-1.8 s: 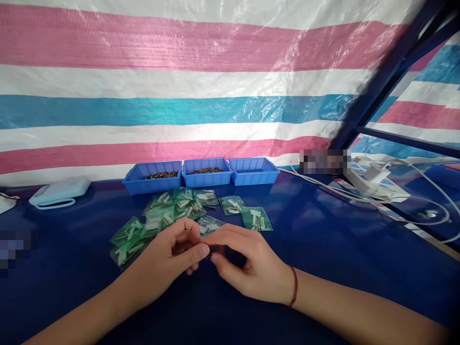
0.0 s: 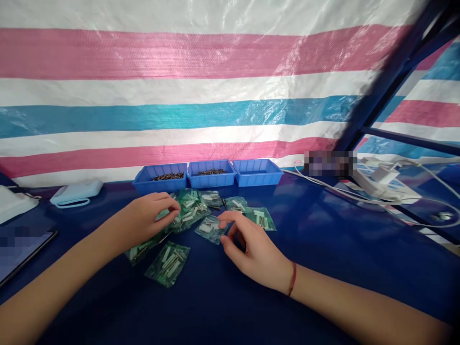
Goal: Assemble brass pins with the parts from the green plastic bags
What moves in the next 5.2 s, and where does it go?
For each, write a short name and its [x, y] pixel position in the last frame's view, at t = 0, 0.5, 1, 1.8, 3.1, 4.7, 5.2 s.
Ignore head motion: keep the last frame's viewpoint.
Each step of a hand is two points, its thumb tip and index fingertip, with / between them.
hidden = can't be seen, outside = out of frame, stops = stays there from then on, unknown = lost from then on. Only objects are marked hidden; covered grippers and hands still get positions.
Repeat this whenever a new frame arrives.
left hand: [180, 211]/[180, 215] [174, 233]/[166, 241] [183, 234]/[170, 241] [184, 233]/[170, 241] [183, 233]/[170, 241] [184, 233]/[176, 243] [167, 234]/[158, 237]
right hand: [224, 238]/[217, 223] [230, 236]/[221, 239] [309, 180]/[312, 177] [302, 175]/[310, 180] [303, 170]/[310, 176] [199, 249]/[194, 240] [186, 272]/[185, 252]

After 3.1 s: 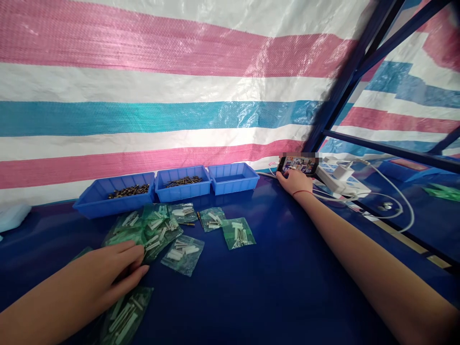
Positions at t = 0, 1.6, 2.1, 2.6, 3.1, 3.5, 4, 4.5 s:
pale green bag of parts: [183, 254] [171, 268] hidden hidden hidden [178, 271] [185, 281] [185, 281]
green bag of parts: [125, 316] [125, 316] [119, 324] outside stops
brass pin: hidden hidden hidden hidden hidden [159, 257] [173, 245] hidden
left hand: [145, 267]/[127, 281] [145, 270]/[134, 285] [122, 274]/[110, 279] unknown
right hand: [278, 172]/[284, 177] [162, 294]/[157, 279] [141, 337]/[144, 299] [158, 307]/[155, 285] [163, 293]/[154, 275] [164, 278]/[160, 266] [178, 250]/[178, 245] [188, 247]/[181, 231]

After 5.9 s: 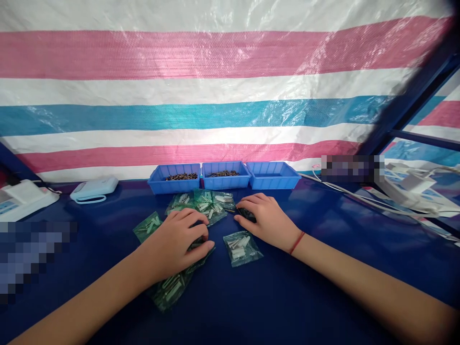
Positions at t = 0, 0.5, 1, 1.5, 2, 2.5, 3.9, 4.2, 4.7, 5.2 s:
pale green bag of parts: [242, 248] [242, 248] [242, 248] [242, 248] [242, 248] [242, 248] [242, 248] [242, 248] [234, 236] [244, 245]
green bag of parts: [246, 213] [256, 210] stops
green bag of parts: [224, 200] [224, 200] [224, 200] [224, 200] [224, 200] [224, 200] [224, 200] [238, 195] hidden hidden
bunch of green bags: hidden hidden hidden [198, 254] [198, 254] [198, 254] [150, 182] [161, 194] [210, 234] hidden
brass pin: [234, 211] [223, 220] [218, 233] [245, 164] hidden hidden hidden hidden hidden hidden
brass pin: hidden hidden hidden hidden [219, 214] [225, 230] hidden hidden hidden hidden
left hand: [210, 241]/[205, 244] [213, 231]/[217, 227] [219, 235]/[221, 235] [208, 227]/[214, 220] [207, 230]/[214, 230] [216, 237]/[222, 228] [148, 177]/[149, 176] [154, 177]/[165, 192] [210, 250]/[214, 213] [230, 247]/[228, 237]
right hand: [238, 215]/[237, 208] [234, 222]/[220, 217] [229, 234]/[218, 232] [246, 166]/[240, 162] [220, 217]/[224, 219] [229, 226]/[232, 241] [212, 215]/[208, 204] [226, 202]/[228, 204] [234, 244]/[221, 220] [234, 251]/[237, 251]

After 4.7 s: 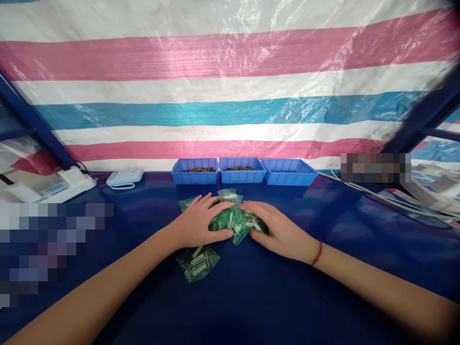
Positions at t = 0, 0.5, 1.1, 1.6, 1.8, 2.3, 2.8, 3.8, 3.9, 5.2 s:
pale green bag of parts: [254, 223] [270, 226] [255, 229] [289, 158] hidden hidden hidden hidden hidden hidden
green bag of parts: [297, 217] [297, 217] [297, 217] [297, 217] [297, 217] [297, 217] [297, 217] [297, 217] [279, 238] [281, 172]
green bag of parts: [273, 203] [273, 203] [273, 203] [273, 203] [273, 203] [267, 226] [258, 240] hidden hidden hidden
left hand: [231, 234]/[234, 203] [255, 228]/[252, 221] [254, 223]/[252, 233] [226, 202]/[232, 196] [225, 205]/[234, 207] [256, 233]/[255, 229] [259, 224]/[265, 237] [247, 229]/[254, 225] [248, 227]/[252, 222] [244, 217]/[242, 193]
right hand: [253, 231]/[241, 210] [258, 233]/[259, 234] [270, 241]/[258, 221] [286, 162]/[288, 158] [270, 203]/[269, 197] [259, 220]/[265, 221] [278, 232]/[261, 237] [277, 238]/[269, 218] [277, 244]/[274, 231] [294, 179]/[288, 172]

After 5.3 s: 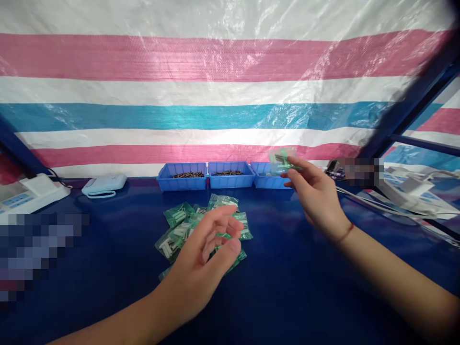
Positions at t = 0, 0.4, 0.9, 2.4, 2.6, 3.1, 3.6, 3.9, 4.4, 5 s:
green bag of parts: [282, 161] [273, 172] [273, 172] [273, 172] [273, 172] hidden hidden hidden hidden hidden
green bag of parts: [237, 257] [237, 257] [237, 229] [243, 240] [249, 235] [268, 164] [262, 165] stops
green bag of parts: hidden hidden hidden hidden hidden [249, 227] [251, 223] [252, 227] [245, 231] [244, 236]
left hand: [234, 235]/[236, 211] [234, 233]/[240, 232] [240, 242]/[236, 222] [227, 212]/[238, 219] [240, 228]/[234, 214] [232, 228]/[227, 205] [233, 236]/[239, 223] [240, 235]/[237, 222] [237, 230]/[237, 231] [239, 234]/[230, 208]
right hand: [287, 173]/[284, 161] [237, 247]/[227, 221] [246, 233]/[244, 229] [258, 243]/[248, 246] [266, 236]/[246, 243] [275, 175]/[275, 167] [246, 228]/[242, 225] [247, 234]/[252, 237] [262, 221]/[250, 218] [250, 232]/[252, 232]

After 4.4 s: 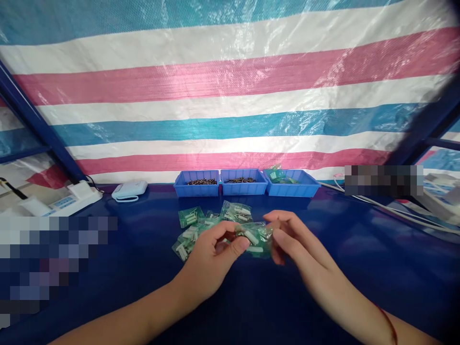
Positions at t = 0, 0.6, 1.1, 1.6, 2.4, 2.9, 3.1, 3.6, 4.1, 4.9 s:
green bag of parts: [257, 238] [255, 242] [279, 172] [278, 174] [278, 174] [278, 174] [278, 174] [278, 174] hidden hidden
green bag of parts: [253, 240] [253, 240] [253, 240] [264, 229] [247, 232] [261, 221] [255, 248] [255, 222] [279, 177] [279, 177]
green bag of parts: [236, 212] [236, 212] [236, 212] [236, 212] [236, 212] [236, 212] [236, 212] [236, 212] [236, 212] [253, 237]
left hand: [249, 236]/[249, 238] [252, 240]/[242, 215] [249, 235]/[243, 217] [248, 240]/[249, 226] [246, 235]/[247, 242] [245, 242]/[247, 219] [236, 222]/[245, 232] [242, 223]/[237, 213] [235, 224]/[238, 220] [249, 238]/[244, 228]
right hand: [275, 229]/[262, 225] [262, 239]/[265, 240] [288, 184]/[287, 175] [262, 238]/[261, 229] [274, 223]/[260, 212] [265, 230]/[263, 220] [272, 246]/[264, 247] [274, 239]/[266, 235] [270, 208]/[268, 190] [253, 239]/[248, 236]

